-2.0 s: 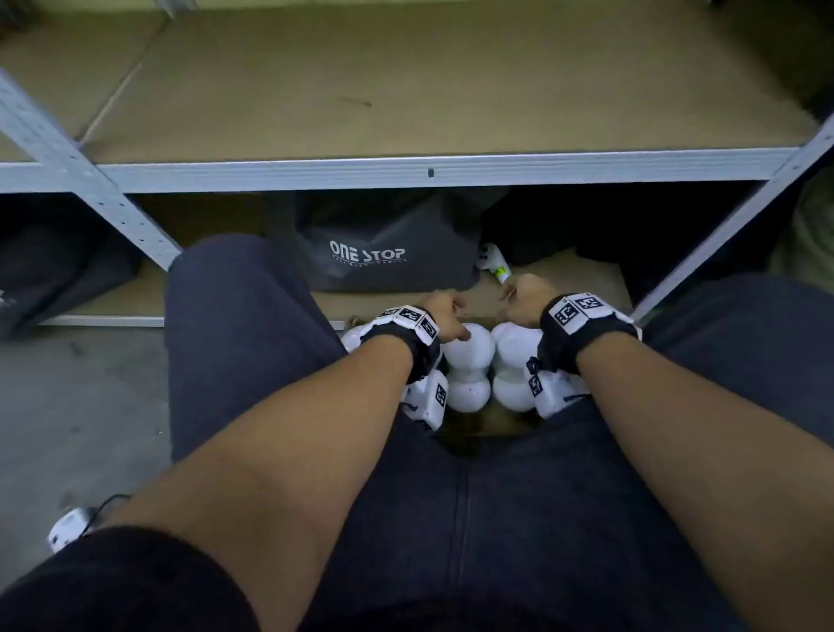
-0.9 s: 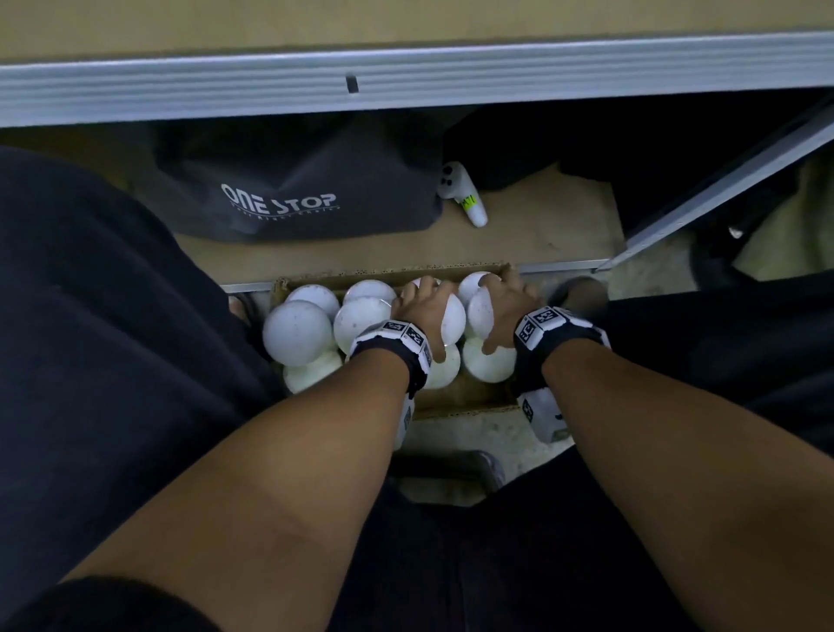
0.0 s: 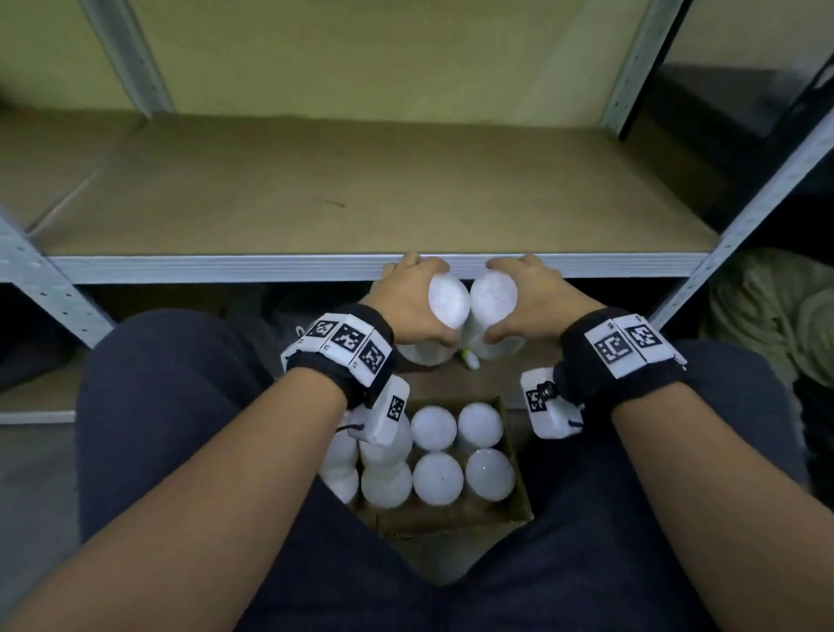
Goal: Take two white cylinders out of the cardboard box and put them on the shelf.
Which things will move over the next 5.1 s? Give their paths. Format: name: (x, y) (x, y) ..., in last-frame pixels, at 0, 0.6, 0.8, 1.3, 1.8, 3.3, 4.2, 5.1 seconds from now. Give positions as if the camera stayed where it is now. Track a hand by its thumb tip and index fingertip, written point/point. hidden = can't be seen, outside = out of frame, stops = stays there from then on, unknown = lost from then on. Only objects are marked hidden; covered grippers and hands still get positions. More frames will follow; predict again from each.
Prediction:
white cylinder: (437, 314) (427, 207) (421, 212) (421, 213) (423, 209) (478, 128) (487, 112) (473, 115)
white cylinder: (495, 311) (494, 207) (485, 210) (486, 211) (486, 210) (515, 131) (518, 113) (523, 116)
left hand: (457, 342)/(448, 272) (452, 208)/(434, 156) (444, 215)/(424, 174) (445, 214)/(427, 164) (430, 195)/(432, 186) (477, 106)/(485, 104) (482, 102)/(489, 92) (418, 212)/(412, 182)
right hand: (483, 341)/(488, 265) (479, 221)/(493, 166) (468, 217)/(481, 172) (469, 218)/(485, 166) (491, 198)/(486, 186) (516, 116)/(520, 109) (524, 97)/(524, 88) (457, 204)/(452, 186)

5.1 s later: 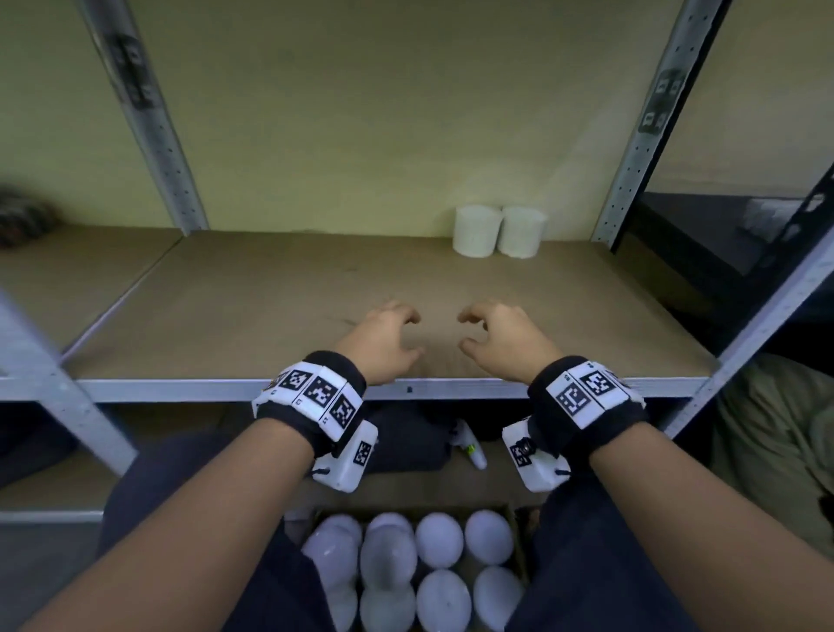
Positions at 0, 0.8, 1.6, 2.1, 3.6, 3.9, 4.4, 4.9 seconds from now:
white cylinder: (331, 556) (331, 556) (335, 550) (362, 502) (383, 329) (385, 328) (383, 330) (389, 298)
white cylinder: (388, 558) (388, 558) (378, 556) (400, 499) (441, 330) (441, 330) (439, 331) (437, 298)
left hand: (425, 347)/(420, 315) (349, 528)/(338, 508) (344, 567)/(345, 528) (365, 536)/(369, 473) (414, 333)/(395, 306) (407, 333)/(396, 305) (380, 326)/(392, 320) (385, 285)/(398, 283)
right hand: (462, 340)/(457, 318) (367, 527)/(378, 506) (380, 603)/(371, 537) (404, 541)/(397, 475) (426, 339)/(437, 308) (428, 337)/(440, 307) (451, 331)/(443, 322) (448, 293)/(440, 287)

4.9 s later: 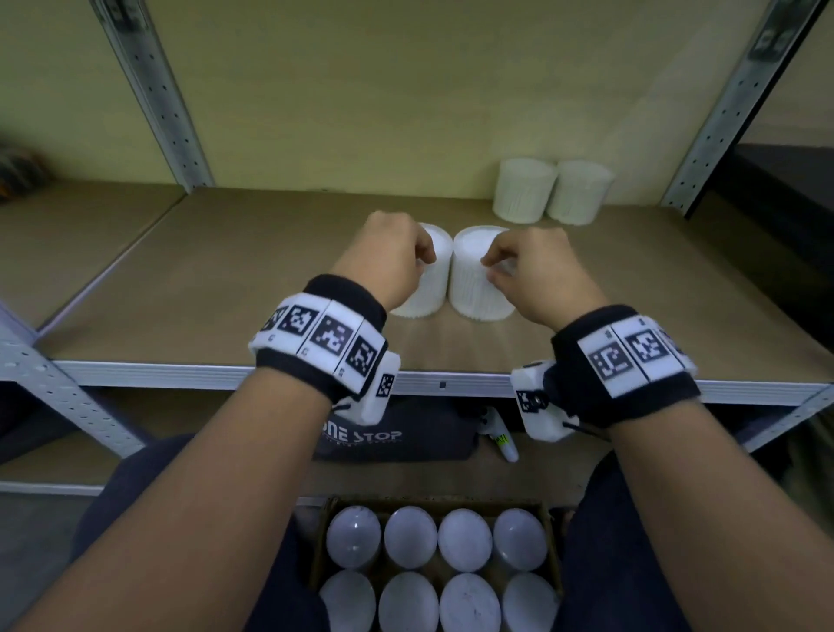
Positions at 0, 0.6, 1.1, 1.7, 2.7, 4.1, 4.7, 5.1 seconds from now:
white cylinder: (422, 271) (426, 217) (435, 191) (429, 182) stops
white cylinder: (482, 272) (474, 217) (474, 193) (473, 186) (480, 183) stops
white cylinder: (469, 605) (469, 605) (469, 605) (469, 605) (469, 605) (477, 610) (481, 583) (473, 516)
white cylinder: (530, 603) (530, 603) (530, 603) (530, 603) (530, 603) (525, 608) (525, 583) (523, 506)
left hand: (417, 255)/(433, 252) (414, 197)/(433, 190) (419, 173)/(438, 167) (425, 186)/(427, 158) (480, 497)/(480, 478) outside/(482, 603) (500, 627)/(490, 554) (493, 543)/(476, 475)
right hand: (496, 266)/(484, 259) (479, 204)/(474, 200) (480, 177)/(476, 176) (472, 186)/(475, 158) (505, 495)/(503, 485) (516, 611)/(517, 573) (517, 604)/(515, 546) (508, 532)/(505, 461)

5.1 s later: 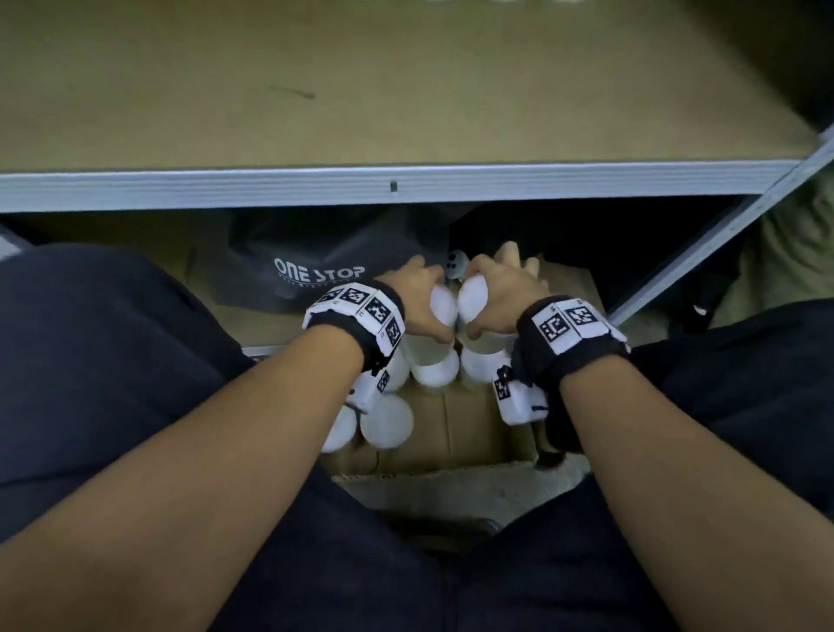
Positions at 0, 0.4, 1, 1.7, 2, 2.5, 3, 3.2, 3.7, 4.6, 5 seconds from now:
white cylinder: (433, 319) (415, 231) (336, 52) (331, 50) (300, 47) (237, 9) outside outside outside outside outside
white cylinder: (482, 314) (500, 204) (430, 33) (427, 49) (392, 38) outside outside outside outside outside outside
left hand: (453, 344)/(439, 294) (443, 247)/(446, 178) (370, 62)/(364, 14) (331, 69)/(347, 31) (301, 61)/(312, 24) (237, 4)/outside outside outside outside (273, 13)/outside (335, 221)/(335, 200)
right hand: (468, 336)/(467, 278) (483, 237)/(464, 163) (417, 68)/(422, 21) (465, 75)/(444, 42) (428, 66)/(403, 30) outside outside outside outside (341, 21)/outside (373, 223)/(372, 217)

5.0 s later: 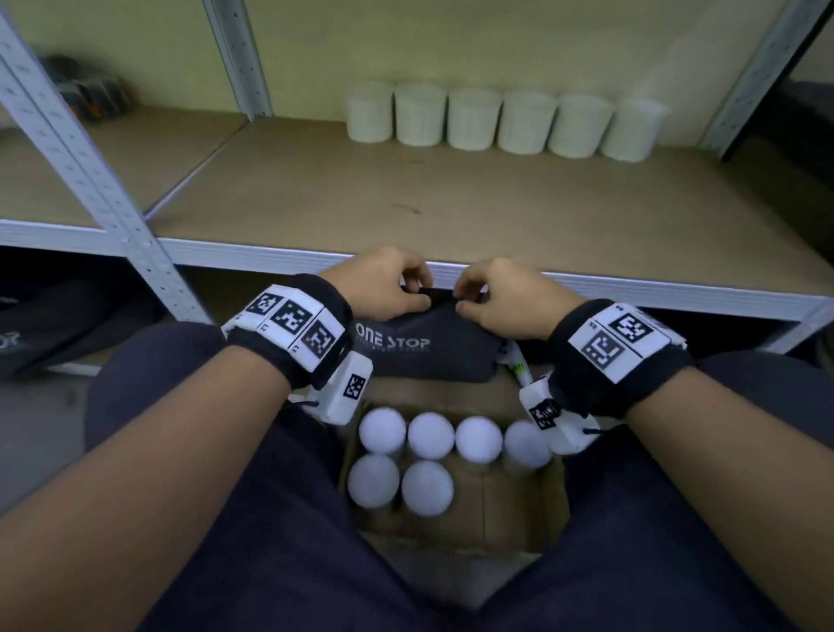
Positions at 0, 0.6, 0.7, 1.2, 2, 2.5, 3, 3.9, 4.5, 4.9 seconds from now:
white cylinder: (373, 481) (373, 481) (373, 481) (381, 479) (388, 445) (412, 350) (443, 235) (453, 222) (492, 212) (553, 196)
white cylinder: (427, 487) (427, 487) (427, 487) (421, 492) (430, 454) (463, 362) (521, 248) (524, 230) (557, 224) (617, 209)
left hand: (430, 299)/(430, 284) (394, 458)/(392, 436) (396, 472)/(396, 437) (385, 507)/(387, 467) (396, 467)/(388, 412) (425, 381)/(423, 315) (471, 248)/(450, 180) (439, 213)/(455, 196) (489, 188)/(502, 180) (563, 164)/(575, 160)
right hand: (458, 304)/(456, 299) (430, 457)/(435, 430) (423, 470)/(429, 442) (409, 507)/(411, 462) (424, 473)/(422, 432) (450, 398)/(442, 334) (504, 259)/(512, 182) (547, 218)/(533, 203) (578, 203)/(572, 189) (645, 182)/(640, 172)

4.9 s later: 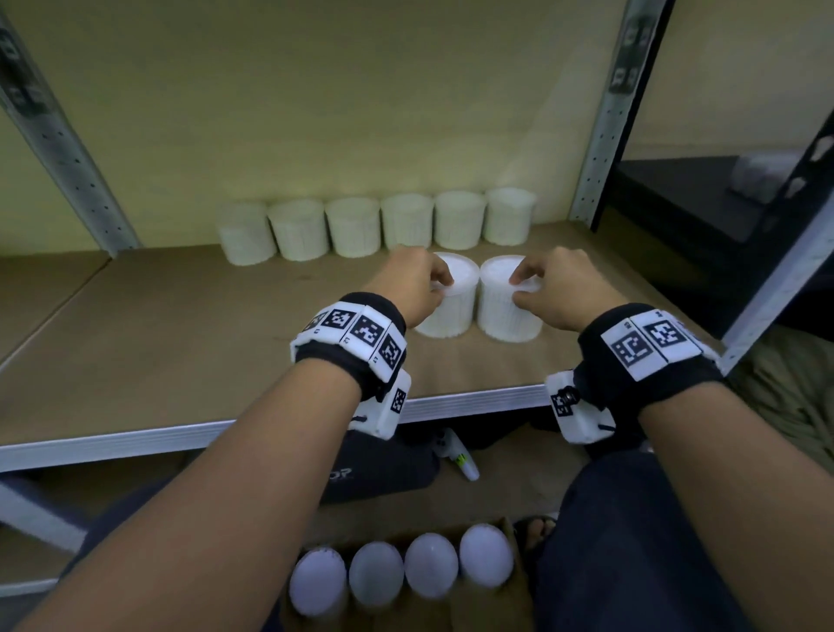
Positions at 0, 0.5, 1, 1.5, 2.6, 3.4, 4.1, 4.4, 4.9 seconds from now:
white cylinder: (447, 296) (477, 260) (480, 251) stops
white cylinder: (509, 298) (529, 259) (526, 247) stops
white cylinder: (431, 566) (431, 566) (431, 566) (431, 566) (431, 566) (439, 562) (440, 553) (455, 519) (479, 458)
white cylinder: (486, 556) (486, 556) (486, 556) (486, 556) (486, 556) (482, 552) (482, 548) (504, 517) (553, 453)
left hand: (438, 282)/(450, 274) (479, 239)/(485, 234) (482, 229)/(489, 224) (490, 255)/(492, 232) (441, 553)/(440, 519) (447, 602)/(447, 539) (442, 591)/(447, 527) (457, 557)/(460, 483) (480, 505)/(489, 404)
right hand: (519, 290)/(513, 277) (538, 246)/(534, 238) (535, 233)/(533, 226) (532, 261)/(535, 237) (500, 525)/(502, 512) (475, 569)/(474, 525) (487, 553)/(477, 521) (507, 549)/(489, 481) (542, 498)/(517, 398)

